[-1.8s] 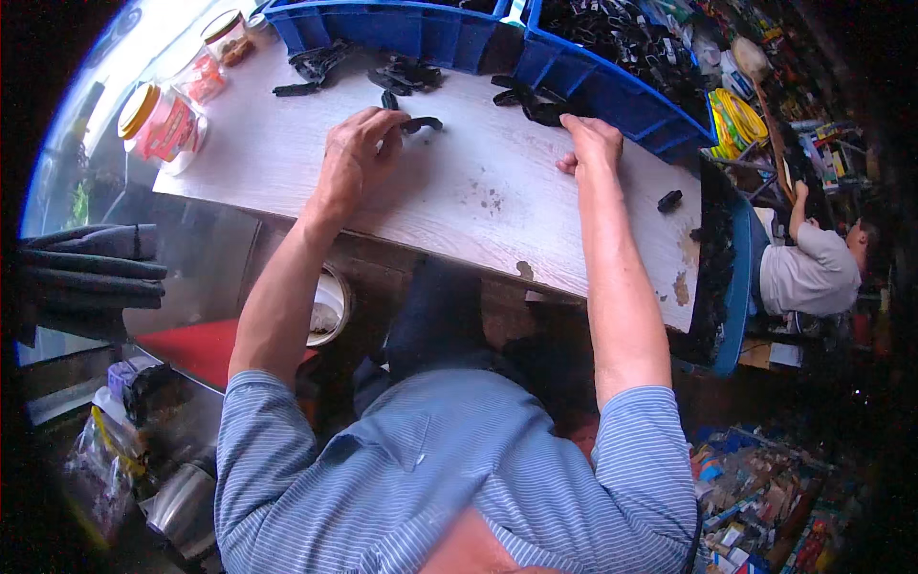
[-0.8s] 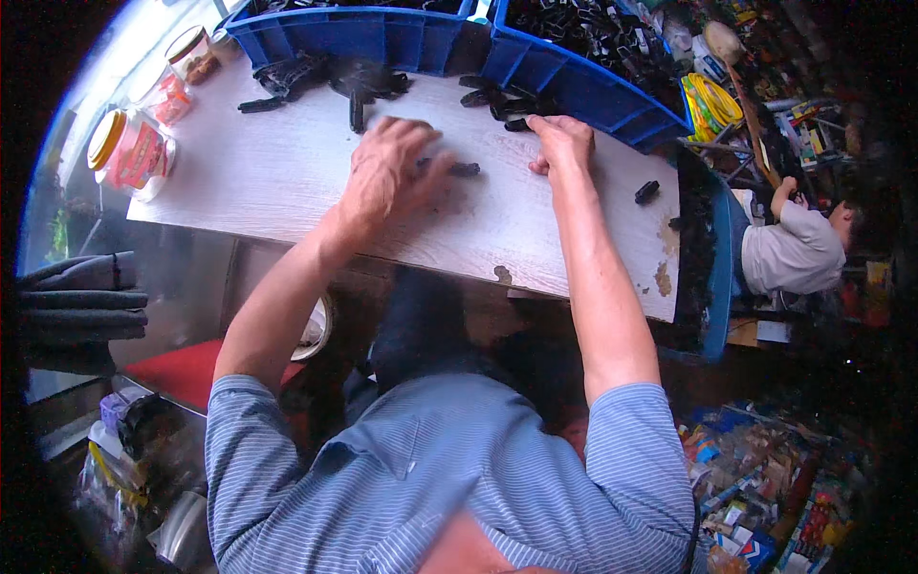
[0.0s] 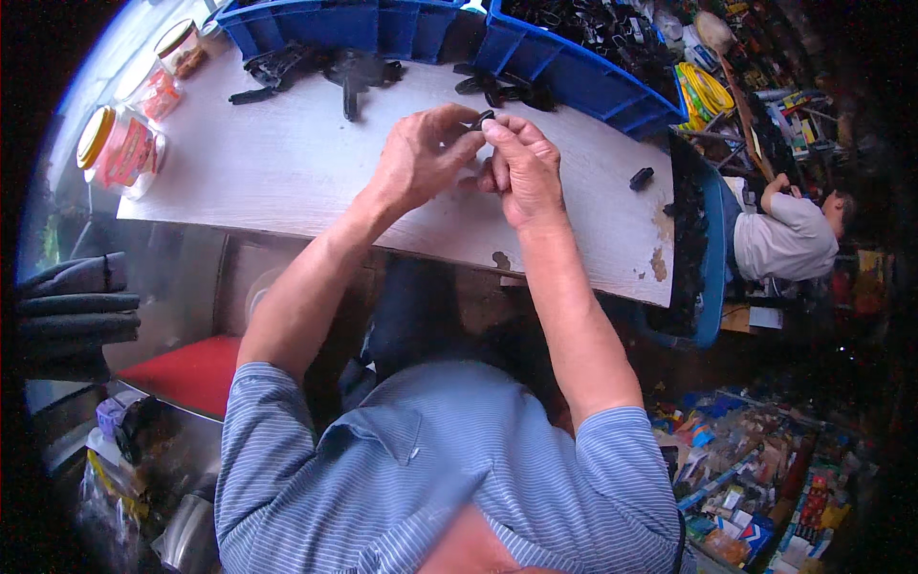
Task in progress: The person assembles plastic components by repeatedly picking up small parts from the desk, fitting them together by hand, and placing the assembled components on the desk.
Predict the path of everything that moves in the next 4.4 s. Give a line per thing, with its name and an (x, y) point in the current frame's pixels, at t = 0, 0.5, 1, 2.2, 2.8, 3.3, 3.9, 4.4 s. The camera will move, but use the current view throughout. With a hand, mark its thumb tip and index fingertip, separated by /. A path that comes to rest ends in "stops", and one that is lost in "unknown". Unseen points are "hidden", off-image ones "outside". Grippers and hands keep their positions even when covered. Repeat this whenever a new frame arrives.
long black plastic housing: (455, 158) (455, 159) (452, 160) hidden (628, 162) stops
small black plastic insert: (482, 121) (464, 154) (460, 158) hidden (629, 159) stops
long black plastic housing: (351, 99) (351, 99) (351, 99) (441, 145) (452, 155) (449, 156) (449, 156) (441, 163)
small black plastic insert: hidden hidden hidden (543, 100) (540, 103) (478, 140) (442, 137) (449, 159)
left hand: (479, 138)/(475, 117) (448, 177)/(459, 151) (439, 175)/(457, 147) (418, 153)/(428, 139) (432, 162)/(438, 149) (450, 140)/(450, 126) (432, 144)/(435, 126) (429, 174)/(444, 150)
right hand: (492, 124)/(493, 126) (470, 148)/(477, 159) (469, 150)/(482, 147) (577, 134)/(589, 130) (541, 121)/(552, 116) (490, 156)/(486, 152) (477, 142)/(481, 152) (458, 154)/(471, 159)

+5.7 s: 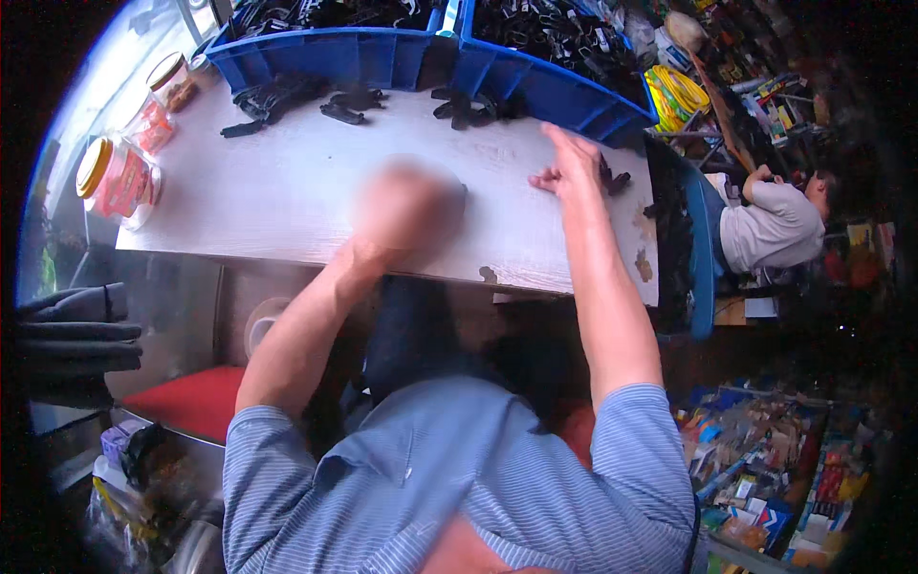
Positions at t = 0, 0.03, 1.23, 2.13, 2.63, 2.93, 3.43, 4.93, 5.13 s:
long black plastic housing: (444, 190) (448, 193) (447, 188) (439, 189) (445, 192) (448, 193) (446, 195) (556, 169) (563, 170)
small black plastic insert: hidden hidden (510, 123) (455, 174) (451, 188) (452, 191) (451, 195) (557, 166) (564, 167)
long black plastic housing: (343, 113) (343, 113) (343, 113) (343, 113) (343, 113) (343, 113) (343, 113) (427, 181) (449, 186)
left hand: (439, 204)/(437, 191) (440, 203)/(438, 191) (435, 196)/(439, 184) (430, 170)/(438, 167) (429, 199)/(441, 179) (429, 201)/(446, 180) (429, 203)/(446, 183) (418, 195)/(410, 176) (435, 202)/(434, 189)
right hand: (547, 129)/(554, 139) (539, 121)/(547, 133) (516, 117)/(517, 126) (461, 171)/(447, 163) (456, 175)/(462, 186) (458, 179)/(465, 190) (457, 178)/(466, 188) (558, 163)/(564, 167) (544, 146)/(554, 149)

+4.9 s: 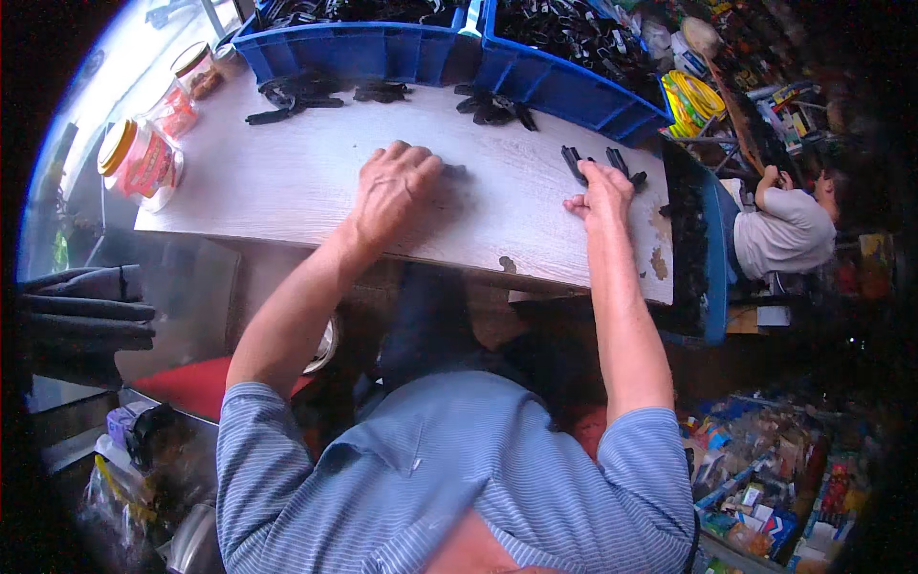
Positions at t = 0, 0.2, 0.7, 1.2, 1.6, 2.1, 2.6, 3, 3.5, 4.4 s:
long black plastic housing: (449, 172) (470, 178) (470, 176) (469, 176) (469, 175) (468, 175) (459, 178) (469, 165) (577, 172) hidden
small black plastic insert: (525, 118) (525, 118) (523, 115) (480, 157) (488, 166) (473, 172) (463, 175) (472, 164) (578, 169) hidden
long black plastic housing: (377, 96) (377, 96) (377, 96) (377, 96) (377, 96) (377, 96) (377, 96) (390, 102) (410, 123) (470, 169)
left hand: (439, 187)/(432, 168) (455, 194)/(455, 181) (455, 170)/(457, 154) (474, 164)/(472, 163) (473, 169)/(470, 173) (453, 185)/(461, 166) (439, 162)/(444, 137) (384, 123)/(390, 96) (403, 137)/(408, 125) (456, 172)/(460, 151)
right hand: (576, 161)/(581, 165) (562, 144)/(571, 147) (527, 129)/(538, 132) (483, 180)/(473, 184) (476, 181)/(470, 185) (482, 166)/(487, 179) (479, 173)/(491, 170) (473, 179)/(484, 172) (589, 167)/(594, 171) (508, 112)/(518, 117)

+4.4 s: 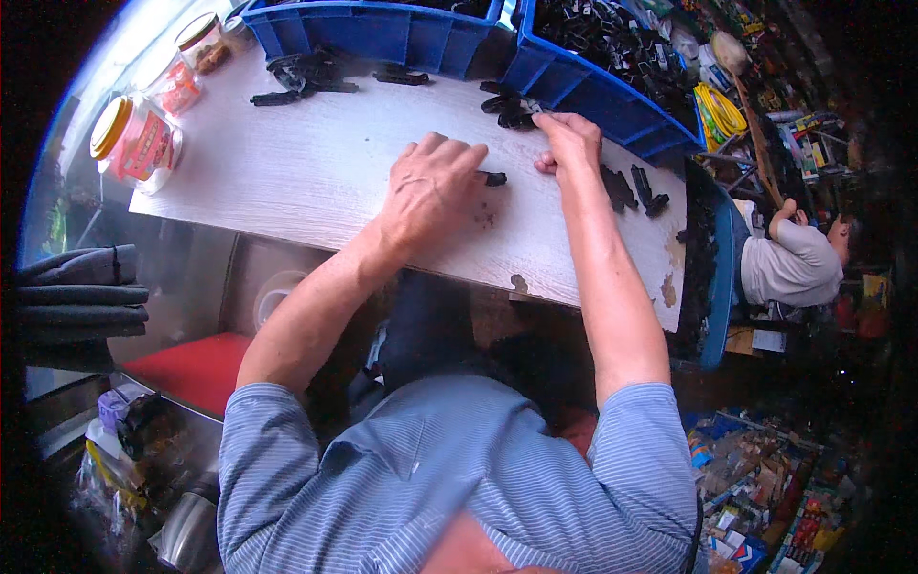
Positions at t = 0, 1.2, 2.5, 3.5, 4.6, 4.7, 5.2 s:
long black plastic housing: (488, 178) (486, 181) (584, 175) stops
small black plastic insert: (531, 109) (492, 176) (585, 172) stops
long black plastic housing: (403, 77) (403, 77) (480, 193) (470, 189) (476, 196) (471, 197) (431, 182)
small black plastic insert: (515, 121) (515, 121) (515, 121) (492, 147) (482, 190) (477, 190) (436, 179)
left hand: (471, 177)/(477, 155) (471, 193)/(480, 174) (459, 218)/(478, 191) (451, 159)/(437, 131) (456, 218)/(475, 180) (453, 221)/(472, 181) (273, 113)/(271, 82)
right hand: (531, 114)/(540, 119) (494, 167)/(502, 179) (589, 166)/(598, 166) (495, 155)/(497, 151) (487, 182)/(492, 184) (484, 183)/(491, 183) (456, 192)/(470, 181)

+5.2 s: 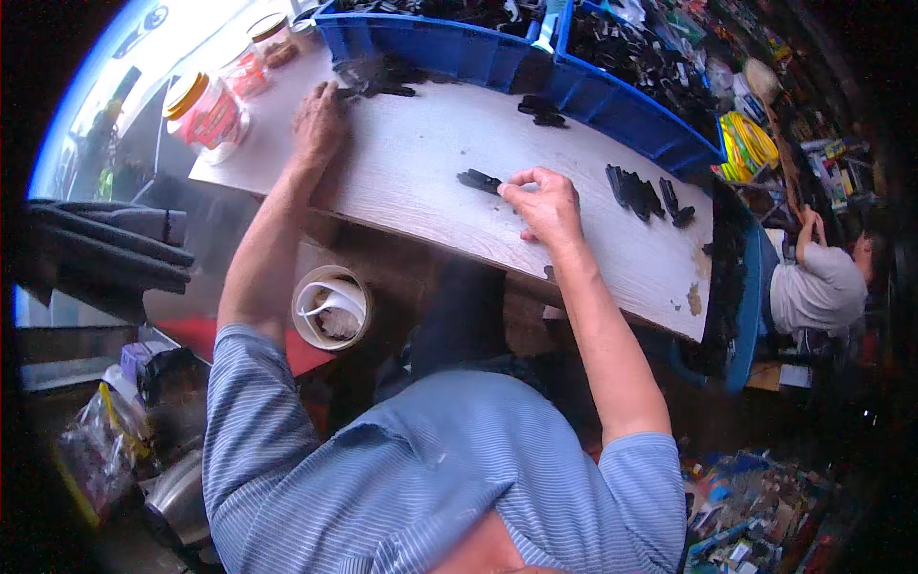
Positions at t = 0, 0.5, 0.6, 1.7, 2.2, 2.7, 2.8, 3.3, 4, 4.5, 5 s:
long black plastic housing: (480, 181) (494, 172) (506, 171) hidden hidden hidden hidden hidden hidden hidden hidden
small black plastic insert: (485, 179) (497, 171) (509, 170) hidden hidden hidden hidden hidden hidden hidden hidden
long black plastic housing: (341, 93) (436, 143) (450, 148) (515, 182) (517, 188) (514, 177) (517, 179) (495, 170) (604, 178) hidden hidden
small black plastic insert: (549, 121) (549, 121) (549, 121) (548, 119) (524, 164) (518, 172) (521, 176) (499, 168) (604, 175) hidden hidden
long black plastic housing: (394, 90) (394, 90) (394, 90) (394, 90) (394, 90) (394, 90) (394, 90) (404, 90) (470, 143) (509, 170) (508, 175)
small black plastic insert: hidden hidden hidden hidden (535, 109) (535, 109) (535, 109) (535, 109) (535, 109) (532, 108) (539, 133)
left hand: (340, 107)/(341, 80) (421, 172)/(441, 146) (433, 177)/(453, 154) (500, 175)/(508, 158) (503, 178)/(519, 153) (501, 187)/(512, 170) (498, 190)/(514, 171) (422, 93)/(401, 84) (461, 161)/(470, 139) (506, 180)/(510, 165) (503, 187)/(511, 171)
right hand: (502, 192)/(515, 185) (503, 194)/(512, 188) (512, 192)/(521, 190) (548, 131)/(561, 119) (518, 170)/(517, 175) (524, 171)/(528, 173) (524, 172)/(531, 174) (508, 184)/(515, 174) (605, 164)/(612, 167) (538, 109)/(553, 104) (542, 133)/(549, 139)

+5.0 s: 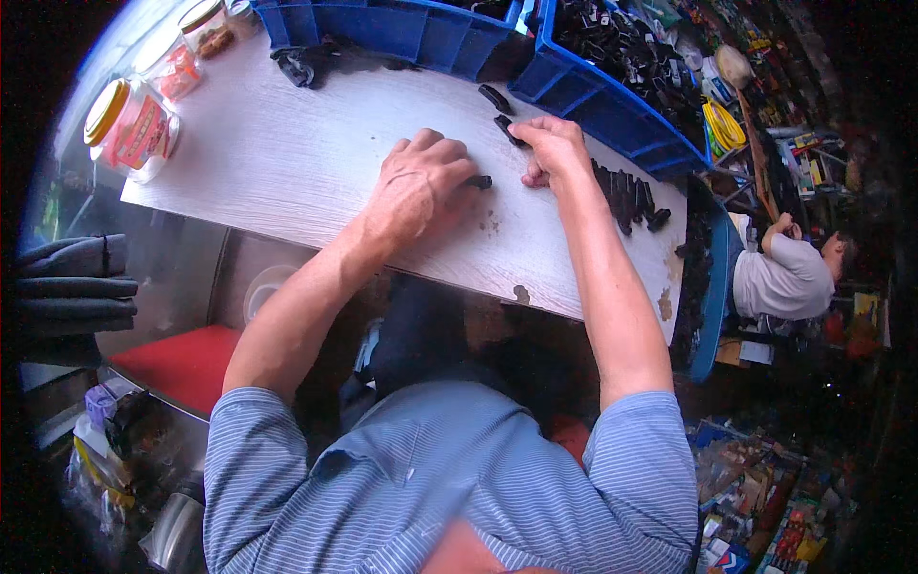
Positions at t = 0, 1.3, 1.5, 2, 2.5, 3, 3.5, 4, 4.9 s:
long black plastic housing: (475, 182) (472, 180) (471, 179) (468, 172) (486, 162) (573, 173) (571, 162) hidden hidden
small black plastic insert: (511, 131) (477, 174) (477, 175) (475, 172) (490, 161) (575, 171) (573, 161) hidden hidden
small black plastic insert: (496, 99) (496, 99) (496, 99) (496, 99) (496, 99) (496, 99) (496, 99) (496, 99) (507, 126)
long black plastic housing: hidden hidden hidden hidden (422, 113) (436, 116) (438, 151) (471, 200) (465, 202)
long black plastic housing: hidden hidden hidden hidden (381, 80) (393, 98) (407, 120) stops
left hand: (466, 191)/(476, 172) (448, 184)/(464, 164) (454, 192)/(467, 174) (442, 150)/(452, 117) (416, 125)/(416, 101) (430, 177)/(453, 149) (410, 170)/(426, 152) (432, 219)/(461, 195) (459, 191)/(454, 179)
right hand: (510, 126)/(518, 132) (480, 164)/(485, 177) (477, 171)/(488, 177) (472, 180)/(481, 168) (489, 172)/(499, 174) (579, 176)/(585, 179) (560, 165)/(564, 170) (513, 127)/(524, 127) (511, 125)/(513, 134)

